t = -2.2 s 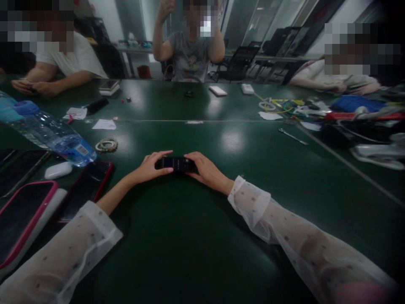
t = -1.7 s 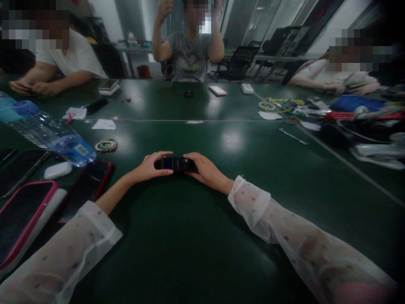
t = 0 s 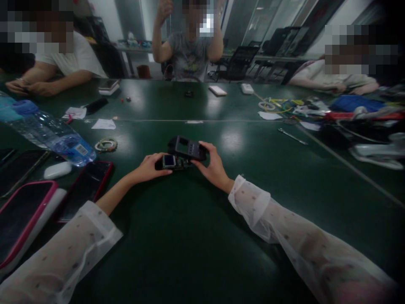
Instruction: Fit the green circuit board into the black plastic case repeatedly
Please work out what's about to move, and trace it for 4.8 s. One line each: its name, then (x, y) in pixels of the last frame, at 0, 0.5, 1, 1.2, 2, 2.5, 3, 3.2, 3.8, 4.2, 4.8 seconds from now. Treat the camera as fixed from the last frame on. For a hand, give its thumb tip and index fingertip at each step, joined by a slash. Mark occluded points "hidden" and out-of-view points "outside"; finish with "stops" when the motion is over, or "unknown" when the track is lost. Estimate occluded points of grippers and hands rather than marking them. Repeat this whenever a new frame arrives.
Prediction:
black plastic case cover: (188, 149) (199, 142) (198, 147) (199, 146) (200, 146) (200, 147) (189, 150) (185, 154) (180, 159) (177, 161) (177, 162)
right hand: (194, 160)/(199, 143) (203, 152)/(209, 138) (200, 155)/(207, 142) (200, 154)/(207, 141) (202, 154)/(208, 141) (202, 153)/(208, 142) (194, 162)/(198, 143) (192, 165)/(195, 145) (189, 170)/(186, 150) (187, 171)/(184, 153) (187, 172)/(184, 155)

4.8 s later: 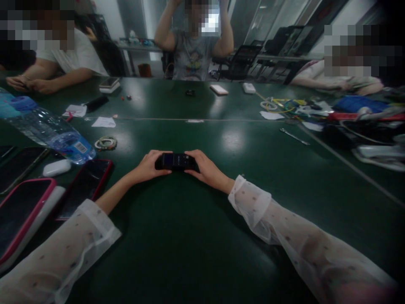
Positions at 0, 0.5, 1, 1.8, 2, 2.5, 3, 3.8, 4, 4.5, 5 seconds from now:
black plastic case cover: (177, 161) (177, 161) (177, 160) (184, 151) (196, 141) (198, 147) (198, 147) (186, 149) (183, 151) (177, 159) (177, 159)
right hand: (187, 172)/(184, 154) (187, 172)/(184, 153) (187, 171)/(185, 151) (190, 164)/(193, 144) (198, 154)/(206, 136) (201, 154)/(208, 139) (200, 153)/(210, 138) (194, 160)/(197, 141) (193, 162)/(193, 143) (187, 170)/(184, 152) (187, 171)/(185, 152)

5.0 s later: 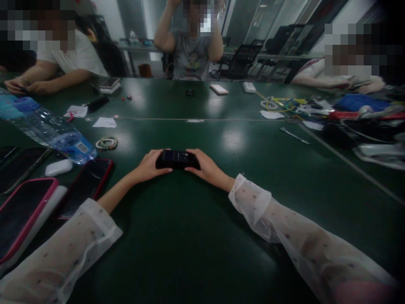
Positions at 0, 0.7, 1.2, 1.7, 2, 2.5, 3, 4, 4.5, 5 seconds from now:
black plastic case cover: (178, 159) (177, 162) (177, 162) (178, 161) (178, 160) (180, 159) (186, 149) (204, 143) (203, 144) (200, 144)
left hand: (172, 170)/(170, 150) (169, 160)/(172, 153) (169, 160)/(173, 154) (169, 161)/(172, 155) (170, 169)/(172, 154) stops
right hand: (187, 170)/(185, 151) (188, 171)/(185, 156) (188, 171)/(185, 156) (189, 171)/(185, 155) (189, 170)/(186, 153) (188, 169)/(187, 152) (194, 161)/(199, 142) (205, 150)/(217, 136) (204, 152)/(212, 139) (202, 153)/(207, 141)

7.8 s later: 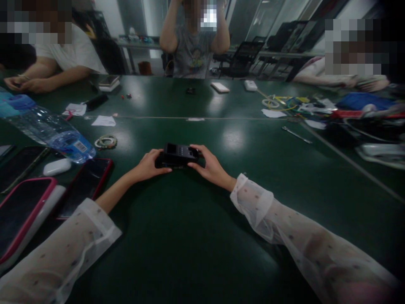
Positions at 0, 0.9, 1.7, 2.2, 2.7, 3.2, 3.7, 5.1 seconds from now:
black plastic case cover: (182, 154) (201, 142) (203, 142) (204, 142) (207, 139) (189, 147) (182, 154) (178, 161)
right hand: (190, 165)/(190, 146) (205, 150)/(211, 138) (204, 151)/(213, 138) (206, 150)/(213, 139) (208, 146)/(216, 137) (197, 158)/(201, 141) (191, 164)/(192, 146) (188, 172)/(186, 154)

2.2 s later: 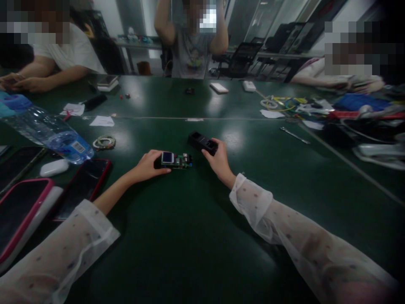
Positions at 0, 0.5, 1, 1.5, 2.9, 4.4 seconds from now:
black plastic case cover: (203, 143) (205, 139) (187, 147) (180, 154) (177, 161) (177, 161)
right hand: (205, 151)/(212, 139) (206, 147)/(215, 138) (196, 159)/(200, 142) (190, 164)/(190, 147) (187, 172)/(185, 155) (187, 170)/(185, 152)

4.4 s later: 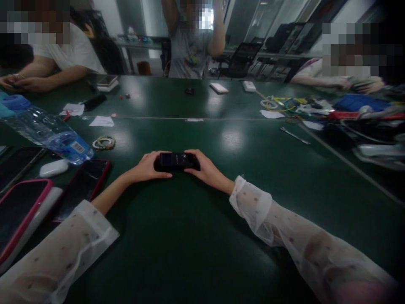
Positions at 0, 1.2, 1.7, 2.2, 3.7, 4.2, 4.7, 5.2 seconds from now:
black plastic case cover: (177, 161) (185, 148) (197, 144) hidden (200, 142) (181, 153) (177, 159) (177, 161)
left hand: (170, 175)/(171, 154) (170, 172)/(169, 157) (170, 173)/(168, 158) (170, 172)/(171, 156) (169, 171)/(171, 154) (169, 171)/(168, 155) (170, 172)/(168, 146) (164, 158)/(169, 150)
right hand: (187, 171)/(185, 153) (191, 162)/(196, 144) (198, 153)/(207, 142) unknown

